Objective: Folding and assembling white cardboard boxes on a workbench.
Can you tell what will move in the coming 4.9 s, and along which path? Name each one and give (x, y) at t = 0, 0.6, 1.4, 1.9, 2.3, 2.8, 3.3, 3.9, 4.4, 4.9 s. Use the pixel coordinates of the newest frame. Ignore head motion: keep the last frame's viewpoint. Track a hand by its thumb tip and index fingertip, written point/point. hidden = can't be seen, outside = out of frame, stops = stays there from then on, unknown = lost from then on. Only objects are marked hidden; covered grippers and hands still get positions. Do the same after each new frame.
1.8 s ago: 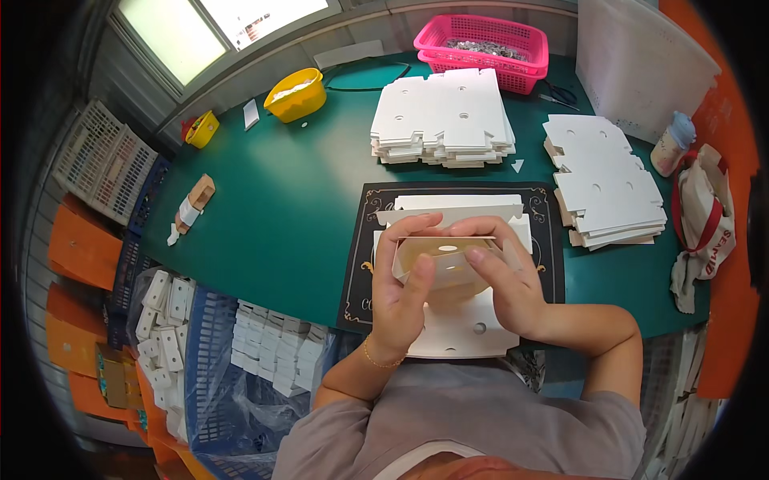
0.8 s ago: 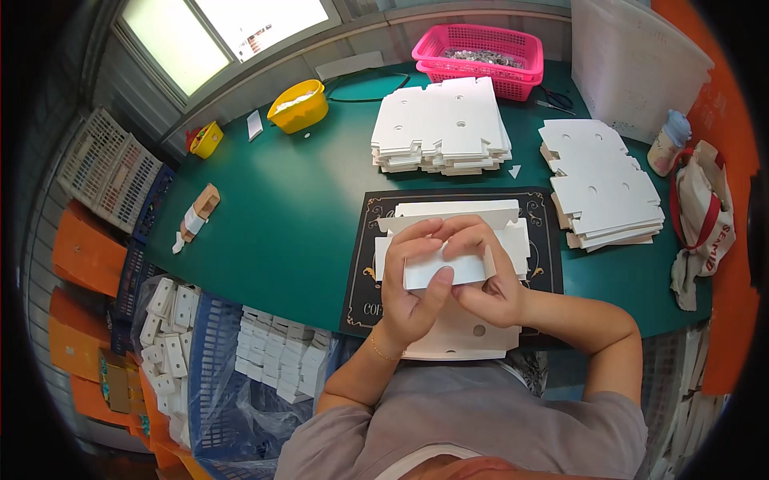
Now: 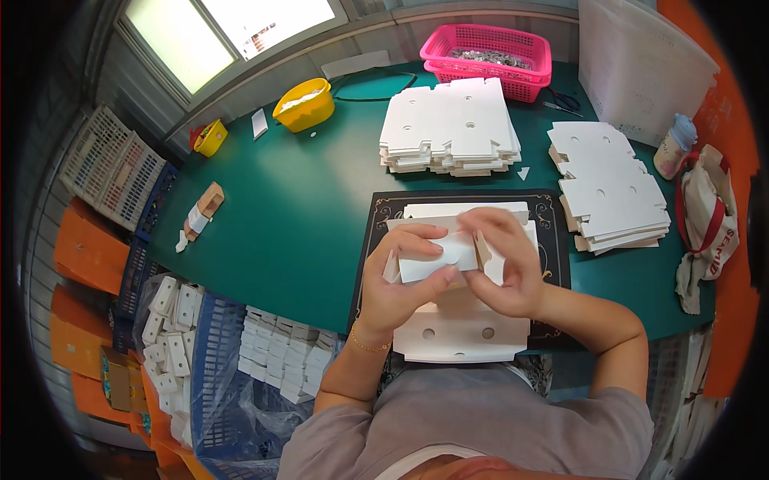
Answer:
white cardboard box with two holes: (442, 266) (446, 265) (443, 260) (449, 261) (443, 266) (445, 262) (439, 244) (433, 223) (452, 242) (423, 234)
left hand: (452, 275)/(435, 253) (445, 257)/(425, 236) (444, 251)/(431, 226) (438, 266)/(429, 253) (438, 292)/(434, 280) (439, 296)/(436, 280) (496, 294)/(481, 233) (397, 242)/(377, 209) (443, 253)/(414, 203) (375, 215)/(364, 195)
right hand: (471, 270)/(462, 222) (485, 258)/(463, 246) (467, 262)/(447, 226) (470, 264)/(451, 235) (468, 273)/(448, 245) (467, 283)/(442, 258) (505, 242)/(485, 219) (512, 251)/(520, 187) (454, 257)/(462, 195) (438, 248)/(445, 180)

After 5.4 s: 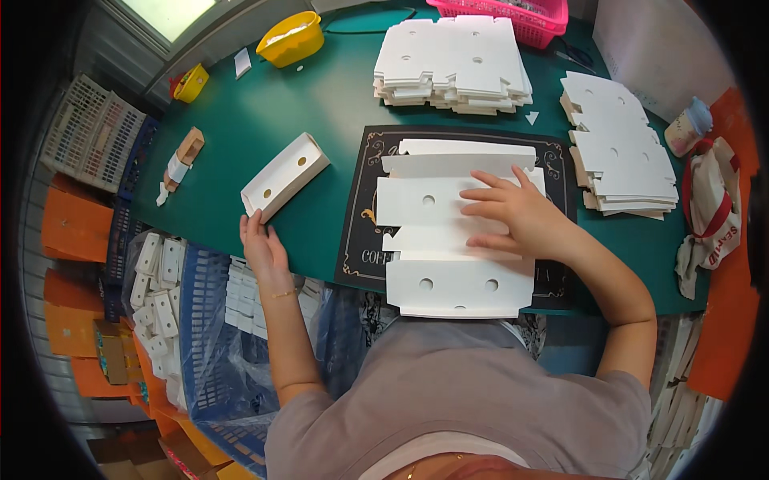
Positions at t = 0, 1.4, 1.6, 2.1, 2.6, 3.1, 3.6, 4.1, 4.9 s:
left hand: (255, 213)/(248, 210) (421, 315)/(431, 292) (427, 305)/(435, 280) (421, 242)/(420, 239) (419, 188)/(417, 189) (435, 202)/(439, 186) (450, 193)/(449, 180) (444, 193)/(443, 193) (448, 201)/(448, 202)
right hand: (476, 251)/(469, 216) (474, 308)/(474, 305) (473, 294)/(473, 292) (504, 253)/(487, 235) (494, 215)/(477, 193) (500, 238)/(476, 215) (498, 218)/(483, 204) (497, 204)/(488, 192) (495, 220)/(480, 207)

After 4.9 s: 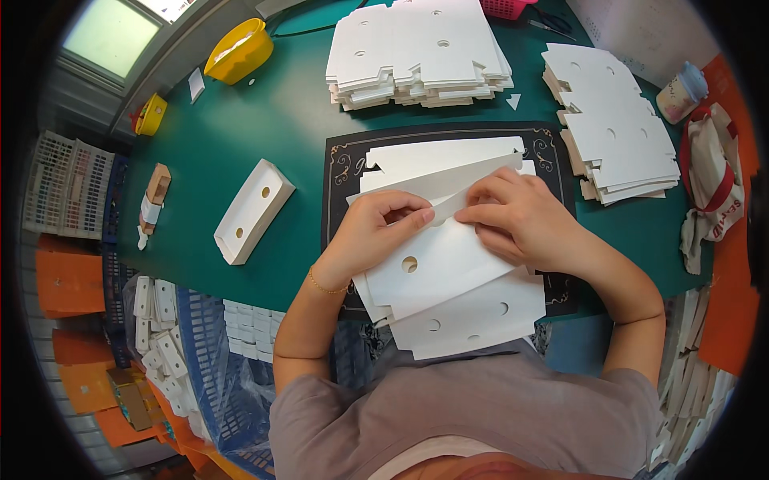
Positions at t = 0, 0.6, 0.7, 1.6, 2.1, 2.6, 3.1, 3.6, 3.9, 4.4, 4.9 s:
white cardboard box with two holes: (440, 246) (441, 246) (442, 245) (416, 141) (440, 168) (439, 187) (412, 191) (409, 203) stops
left hand: (429, 217)/(430, 216) (430, 222)/(433, 213) (437, 229)/(441, 202) (397, 192)/(370, 139) (433, 206)/(392, 152) (434, 211)/(420, 161) (378, 159)/(370, 145) (422, 227)/(401, 196) (421, 232)/(405, 199) (404, 204)/(389, 174) (410, 188)/(389, 161)
right hand: (486, 231)/(467, 220) (484, 224)/(465, 209) (485, 218)/(467, 203) (488, 101)/(491, 21) (462, 157)/(481, 83) (479, 154)/(471, 132) (458, 174)/(444, 100) (449, 198)/(445, 130) (440, 212)/(433, 143) (444, 208)/(426, 167) (468, 209)/(440, 190)

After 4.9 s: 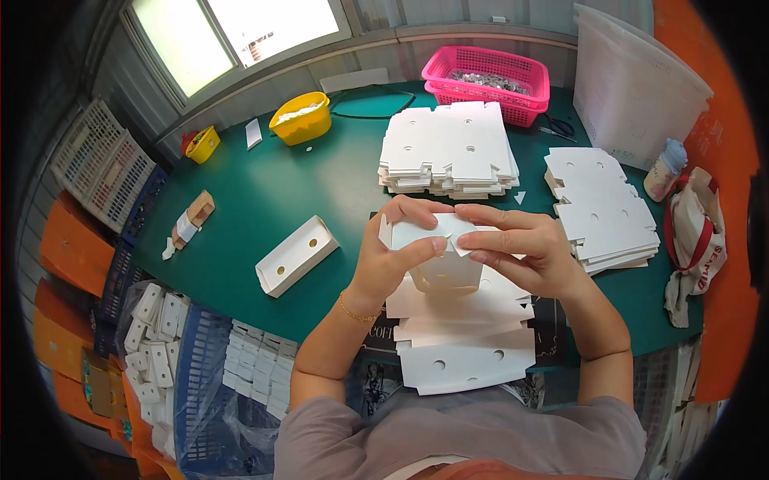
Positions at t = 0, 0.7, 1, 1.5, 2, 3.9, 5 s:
white cardboard box with two holes: (440, 254) (444, 257) (447, 257) (456, 256) (454, 255) (448, 253) (438, 266)
left hand: (441, 244)/(429, 225) (438, 244)/(428, 218) (443, 236)/(432, 216) (443, 260)/(425, 229) (442, 264)/(440, 253) (445, 281)/(448, 271) (409, 228)/(376, 191)
right hand: (477, 260)/(461, 243) (476, 262)/(458, 242) (465, 255)/(449, 223) (467, 253)/(460, 233) (471, 253)/(465, 233) (470, 273)/(448, 244) (447, 254)/(441, 223)

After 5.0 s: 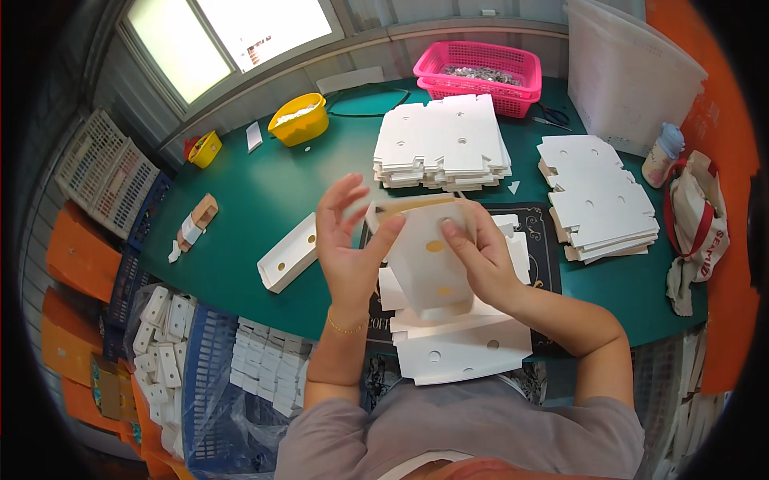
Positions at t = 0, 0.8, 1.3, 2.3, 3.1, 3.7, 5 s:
left hand: (399, 217)/(366, 183) (406, 233)/(408, 218) (367, 283)/(402, 218) (432, 260)/(418, 243) (414, 234)/(396, 218) (426, 238)/(408, 223) (414, 269)/(393, 246)
right hand: (437, 242)/(431, 212) (459, 233)/(442, 221) (455, 250)/(449, 241) (443, 253)/(431, 213) (459, 243)/(445, 224) (467, 241)/(450, 228) (443, 260)/(429, 241)

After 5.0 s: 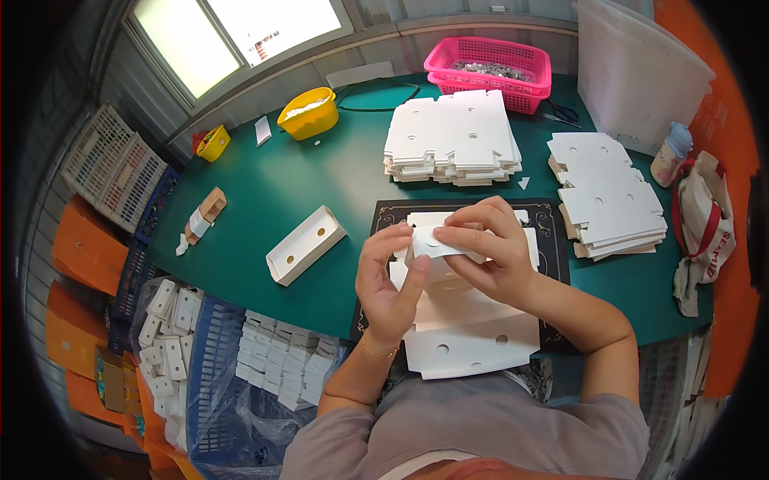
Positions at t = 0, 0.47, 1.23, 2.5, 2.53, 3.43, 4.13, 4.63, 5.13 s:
white cardboard box with two holes: (305, 245) (305, 245) (305, 245) (325, 241) (322, 241) (322, 249) stops
white cardboard box with two holes: (445, 252) (438, 258) (425, 263) (308, 224) (304, 225) (306, 233) (313, 238) stops
flat white cardboard box blank: (469, 302) (469, 302) (469, 302) (469, 302) (469, 302) (469, 302) (453, 297) (457, 295) (459, 293)
left hand: (424, 263)/(403, 239) (410, 275)/(411, 268) (425, 278)/(422, 263) (312, 272)/(277, 249) (313, 273)/(278, 250) (316, 272)/(276, 251) (391, 330)/(370, 293) (450, 396)/(462, 360) (450, 377)/(458, 345)
right hand: (452, 254)/(439, 235) (448, 263)/(430, 240) (452, 267)/(421, 236) (338, 178)/(342, 178) (335, 182)/(338, 181) (325, 201)/(338, 186) (504, 380)/(501, 350) unknown

